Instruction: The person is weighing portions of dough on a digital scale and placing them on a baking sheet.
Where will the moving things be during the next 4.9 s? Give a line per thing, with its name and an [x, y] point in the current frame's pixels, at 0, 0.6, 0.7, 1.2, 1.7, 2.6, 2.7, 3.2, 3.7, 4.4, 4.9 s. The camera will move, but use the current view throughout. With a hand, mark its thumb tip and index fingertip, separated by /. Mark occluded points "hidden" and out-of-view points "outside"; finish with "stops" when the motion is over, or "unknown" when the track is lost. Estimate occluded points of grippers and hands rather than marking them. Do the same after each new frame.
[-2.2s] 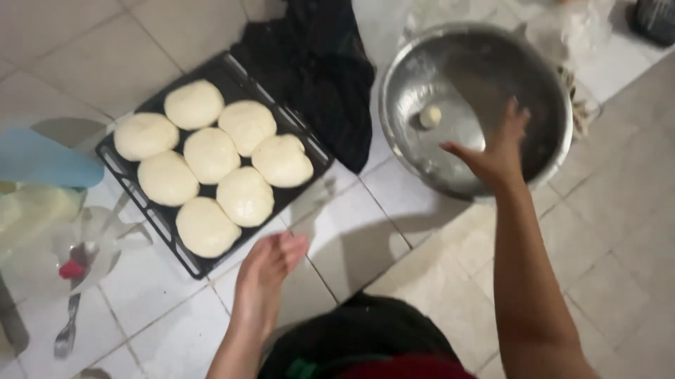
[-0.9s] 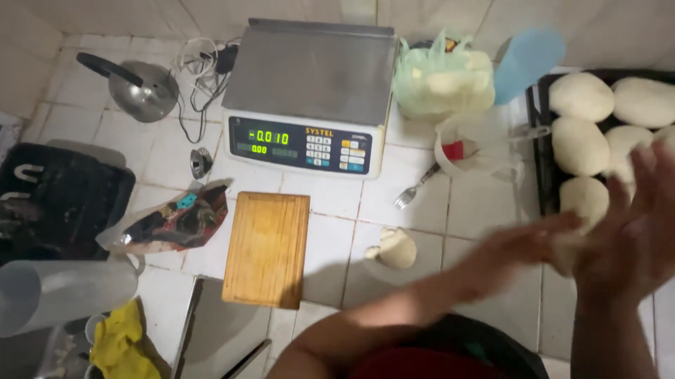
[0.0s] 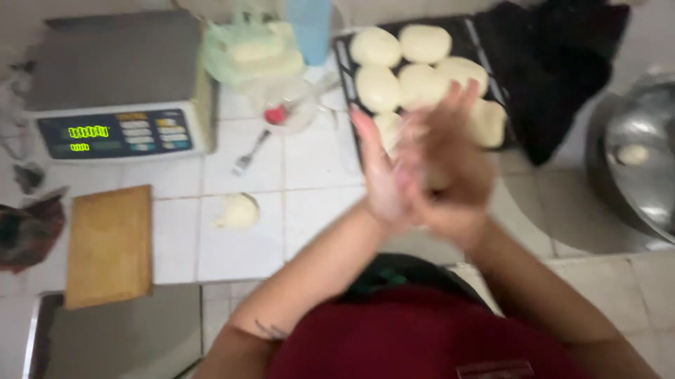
small dough ball: [427, 156] [582, 167] [674, 118] outside outside hidden hidden hidden hidden hidden hidden
irregular lump of dough: [238, 211] [238, 211] [238, 211] [238, 211] [238, 211] [261, 189] [268, 195] [262, 194] [270, 188] [279, 179] [276, 185]
small dough ball: hidden hidden hidden hidden hidden hidden hidden hidden [109, 43] [124, 33] [124, 33]
left hand: [327, 104]/[449, 93] [452, 94]/[577, 84] [466, 103]/[579, 107] [522, 144]/[523, 143] [352, 187]/[339, 173] [267, 199]/[239, 176] [267, 199]/[245, 171] [247, 193]/[229, 168] [129, 55]/[58, 4] [130, 37]/[113, 16] [277, 197]/[273, 177]
right hand: [395, 178]/[393, 160] [526, 151]/[537, 136] [554, 135]/[566, 120] outside [528, 175]/[575, 143] [281, 219]/[276, 179] [257, 214]/[249, 167] [261, 204]/[262, 196] [259, 207]/[255, 154] [282, 200]/[276, 168] [274, 189]/[264, 150]

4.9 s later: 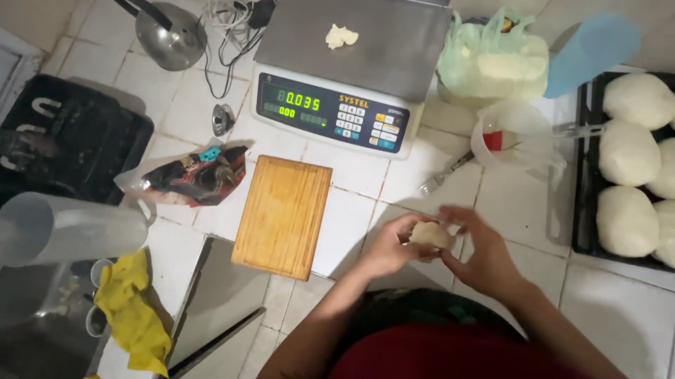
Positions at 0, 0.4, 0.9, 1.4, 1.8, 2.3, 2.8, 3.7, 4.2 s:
irregular lump of dough: [430, 235] [432, 236] [474, 238] [388, 239] [417, 228] [401, 268] [401, 256] [400, 231] [400, 231]
small dough ball: [341, 37] [341, 37] [341, 37] [341, 37] [341, 37] [340, 58] [357, 69] [407, 51] [458, 154]
left hand: [436, 255]/[432, 225] [430, 253]/[426, 227] [407, 252]/[408, 236] [356, 240]/[379, 179] [424, 232]/[415, 226] [420, 279]/[406, 263] [416, 270]/[407, 258] [404, 44]/[410, 32] [393, 158]/[437, 136]
right hand: [442, 250]/[447, 206] [469, 235]/[469, 224] [559, 214]/[575, 220] [479, 202]/[468, 188] [473, 147]/[468, 134] [361, 66]/[343, 34] unknown

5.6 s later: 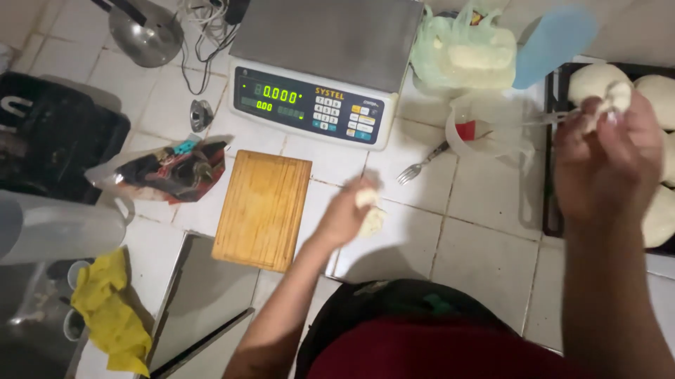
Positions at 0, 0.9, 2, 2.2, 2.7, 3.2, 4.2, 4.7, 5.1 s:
irregular lump of dough: [371, 220] [371, 220] [371, 220] [371, 220] [371, 220] [371, 220] [371, 220] [371, 220] [356, 219]
small dough ball: [614, 100] [338, 47] [436, 167] [460, 196] [519, 233] [671, 272] outside hidden hidden
left hand: [370, 200]/[374, 183] [316, 198]/[316, 191] [457, 160]/[473, 119] [427, 163]/[476, 126] [467, 162]/[533, 144] [640, 199]/outside [489, 232]/[501, 238] [354, 210]/[316, 175] [367, 216]/[363, 203]
right hand: [582, 132]/[578, 125] [383, 253]/[379, 224] [473, 167]/[482, 119] [477, 167]/[522, 118] [518, 234]/[530, 177] [670, 304]/outside outside [654, 289]/[666, 293] [391, 245]/[396, 193]

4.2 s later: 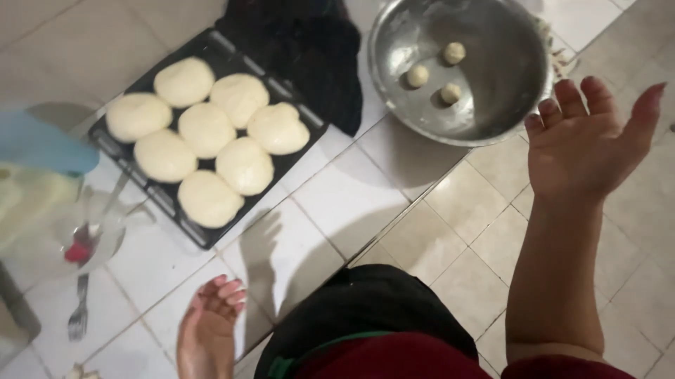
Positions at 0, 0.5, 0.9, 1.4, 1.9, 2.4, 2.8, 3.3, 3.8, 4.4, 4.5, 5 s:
irregular lump of dough: [82, 373] [82, 373] outside [175, 338] [186, 357] [62, 316] outside outside outside outside outside outside
left hand: [193, 302]/[224, 281] outside outside [169, 377]/[154, 361] outside outside outside outside outside outside outside outside
right hand: [651, 105]/[584, 93] [289, 243]/[290, 243] outside/[92, 361] [178, 293]/[174, 294] [177, 272]/[193, 286] [46, 290]/[67, 291] outside outside outside outside outside outside

